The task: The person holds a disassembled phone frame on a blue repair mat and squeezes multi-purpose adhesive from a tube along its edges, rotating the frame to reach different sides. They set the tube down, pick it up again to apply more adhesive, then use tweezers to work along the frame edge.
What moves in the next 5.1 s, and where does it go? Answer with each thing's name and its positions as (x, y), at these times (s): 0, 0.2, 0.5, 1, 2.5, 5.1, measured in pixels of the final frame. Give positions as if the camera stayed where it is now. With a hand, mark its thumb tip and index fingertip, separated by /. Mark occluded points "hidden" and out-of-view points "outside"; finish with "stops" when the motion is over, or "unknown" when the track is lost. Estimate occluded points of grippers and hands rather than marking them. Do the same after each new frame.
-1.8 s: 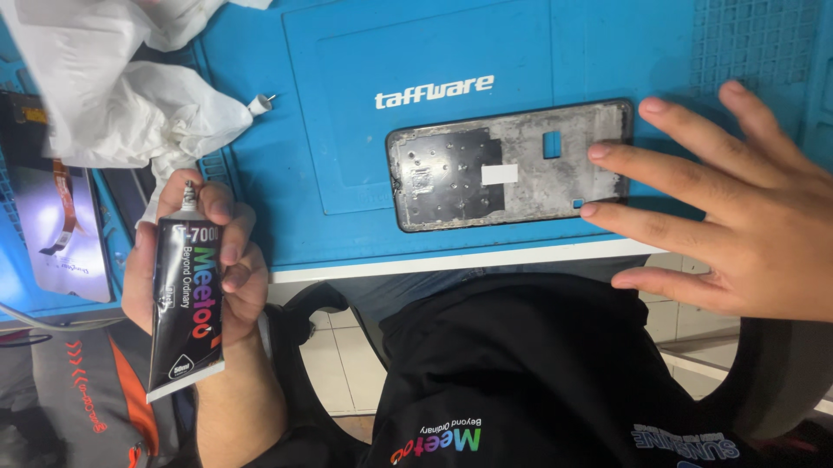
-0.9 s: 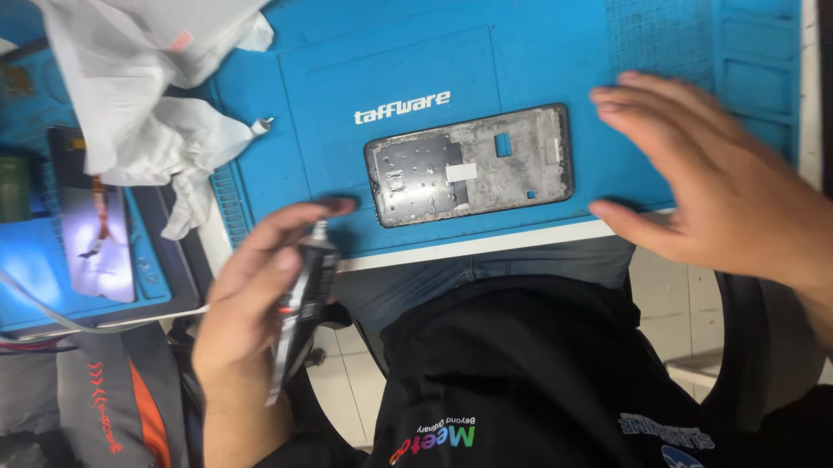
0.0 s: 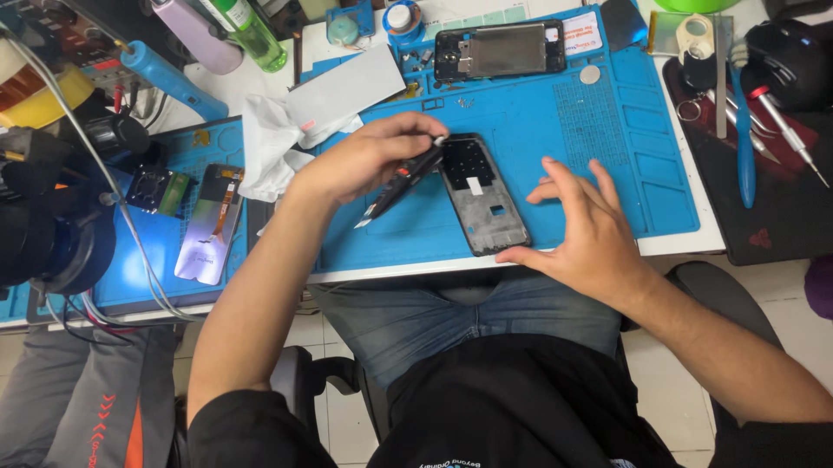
black adhesive tube: (405, 182) (413, 176) (359, 187) (341, 229) (352, 222) hidden
grey and black phone frame: (483, 194) (475, 190) (470, 176) (470, 176) (470, 176) (449, 155)
left hand: (426, 140)/(444, 135) (435, 132)/(451, 123) (362, 134)/(377, 110) (331, 185)/(350, 170) (342, 179)/(358, 162) (434, 137)/(403, 71)
right hand: (505, 265)/(545, 164) (482, 267)/(516, 174) (556, 215)/(586, 145) (719, 53)/outside (656, 86)/(704, 15) (632, 4)/outside

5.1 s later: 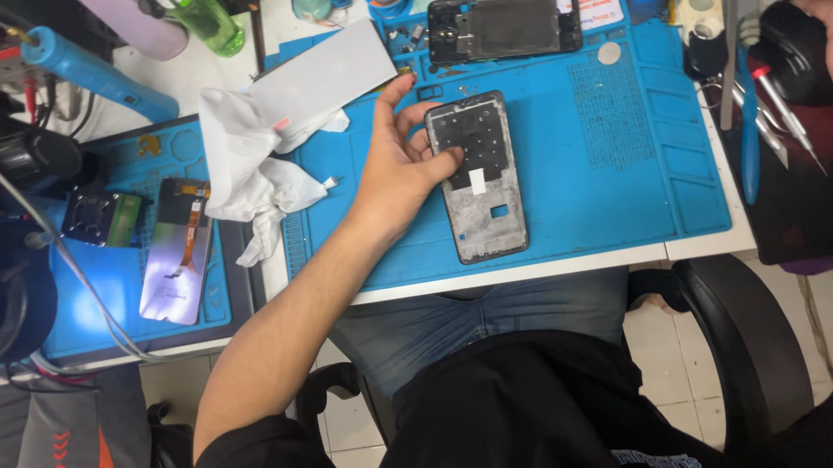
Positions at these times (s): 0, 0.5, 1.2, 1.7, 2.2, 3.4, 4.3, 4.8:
black adhesive tube: hidden (578, 222) (548, 227) (546, 225) (551, 223) (574, 224) (601, 223) (609, 218)
grey and black phone frame: (478, 179) (510, 175) (512, 175) (510, 175) (508, 175) (506, 177) stops
left hand: (455, 156)/(412, 76) (486, 145)/(468, 154) (482, 146)/(478, 149) stops
right hand: outside (538, 253)/(523, 197) (524, 263)/(503, 204) (523, 257)/(504, 203) (522, 257)/(508, 197) (543, 255)/(525, 198) (566, 255)/(544, 196) (576, 248)/(555, 194)

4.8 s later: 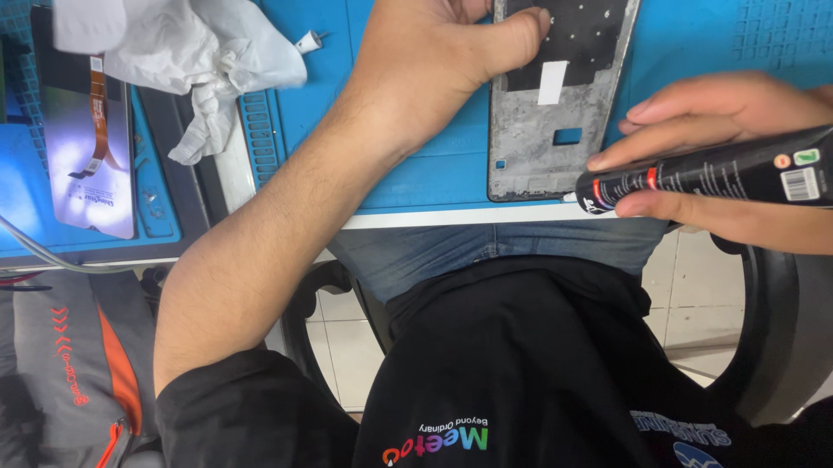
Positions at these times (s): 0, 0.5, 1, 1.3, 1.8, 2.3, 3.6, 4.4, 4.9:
black adhesive tube: (713, 175) (712, 191) (715, 193) (723, 187) (791, 58) stops
grey and black phone frame: (556, 81) (555, 80) (551, 85) (551, 84) (556, 78) (560, 74) (555, 79) (544, 71) (528, 71)
left hand: (539, 23)/(542, 20) (536, 24)/(544, 16) (532, 27)/(536, 23) (534, 29)/(538, 20) (543, 24)/(548, 17) (538, 18)/(522, 24) (534, 27)/(532, 18) (525, 11)/(511, 9) (499, 18)/outside
right hand: (633, 197)/(633, 118) (629, 203)/(638, 121) (638, 203)/(642, 120) (637, 210)/(633, 128) (651, 193)/(670, 78) (529, 299)/(507, 205) (572, 294)/(558, 203) (605, 286)/(667, 195) (533, 342)/(571, 300)

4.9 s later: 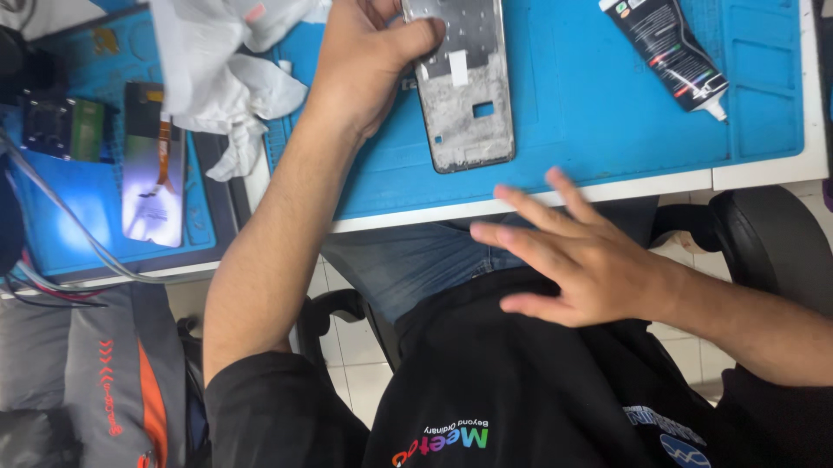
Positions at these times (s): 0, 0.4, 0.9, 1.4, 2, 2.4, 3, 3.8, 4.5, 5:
black adhesive tube: (666, 49) (666, 49) (666, 49) outside (603, 97) (510, 111) (500, 116) (490, 120) (489, 104) (492, 108)
grey and black phone frame: (462, 65) (482, 142) (492, 142) (492, 142) (489, 135) (495, 123) (506, 111) (504, 109) (513, 110) (512, 109)
left hand: (437, 31)/(437, 0) (499, 114)/outside (453, 73)/outside (337, 187)/(267, 58) (420, 171)/(358, 54) (434, 167)/(377, 34) (434, 142)/(401, 65) stops
right hand: (507, 302)/(510, 230) (680, 154)/outside (699, 80)/outside (693, 42)/outside (556, 158)/(546, 44) (489, 169)/(465, 90) (472, 168)/(457, 96) (463, 173)/(448, 103) (462, 156)/(446, 88) (464, 158)/(447, 92)

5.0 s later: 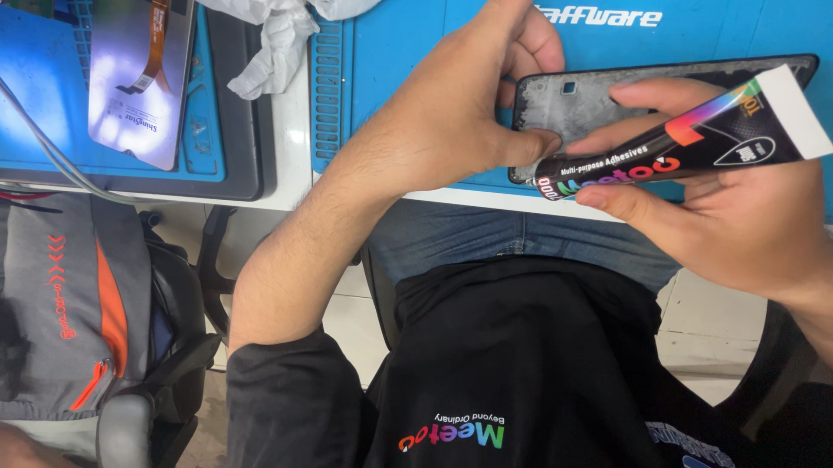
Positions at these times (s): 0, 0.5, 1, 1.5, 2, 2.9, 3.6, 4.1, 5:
black adhesive tube: (683, 143) (701, 142) (727, 141) (749, 142) (773, 146) (705, 148) (748, 146) (786, 144) outside
grey and black phone frame: (655, 122) (660, 121) (665, 121) (669, 120) (674, 122) (666, 120) (669, 123) (682, 125) (718, 124)
left hand: (557, 148)/(559, 35) (553, 151)/(555, 49) (555, 148)/(563, 45) (558, 148)/outside (555, 150)/outside (552, 151)/(558, 50) (559, 151)/(580, 14) (554, 154)/outside (566, 160)/outside
right hand: (598, 189)/(617, 96) (620, 190)/(639, 90) (639, 186)/(665, 84) (658, 184)/(692, 84) (683, 186)/(724, 81) (614, 188)/(648, 94) (659, 187)/(691, 87) (694, 181)/(732, 81) (761, 181)/(815, 75)

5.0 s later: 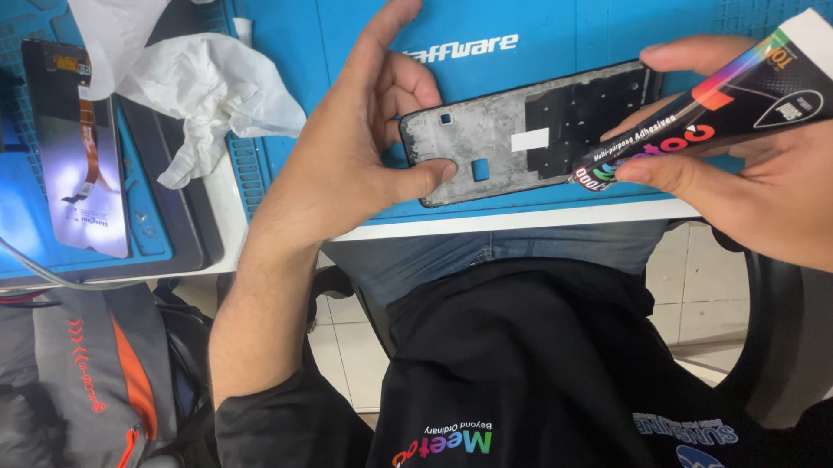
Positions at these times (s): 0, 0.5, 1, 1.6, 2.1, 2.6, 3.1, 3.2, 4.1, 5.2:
black adhesive tube: (709, 110) (737, 109) (766, 105) (794, 98) (812, 70) hidden hidden hidden hidden (747, 125)
grey and black phone frame: (532, 134) (532, 134) (532, 136) (531, 136) (530, 137) (527, 146) (518, 141) stops
left hand: (450, 179)/(416, 4) (447, 177)/(416, 4) (446, 179)/(417, 3) (447, 182)/(422, 6) (446, 183)/(420, 7) (452, 181)/(408, 18) (444, 173)/(409, 31) (445, 173)/(408, 30) (444, 174)/(410, 37) (444, 181)/(415, 19)
right hand: (635, 161)/(649, 60) (656, 161)/(674, 60) (679, 160)/(704, 53) (705, 155)/(733, 50) (714, 137)/(739, 75) unknown

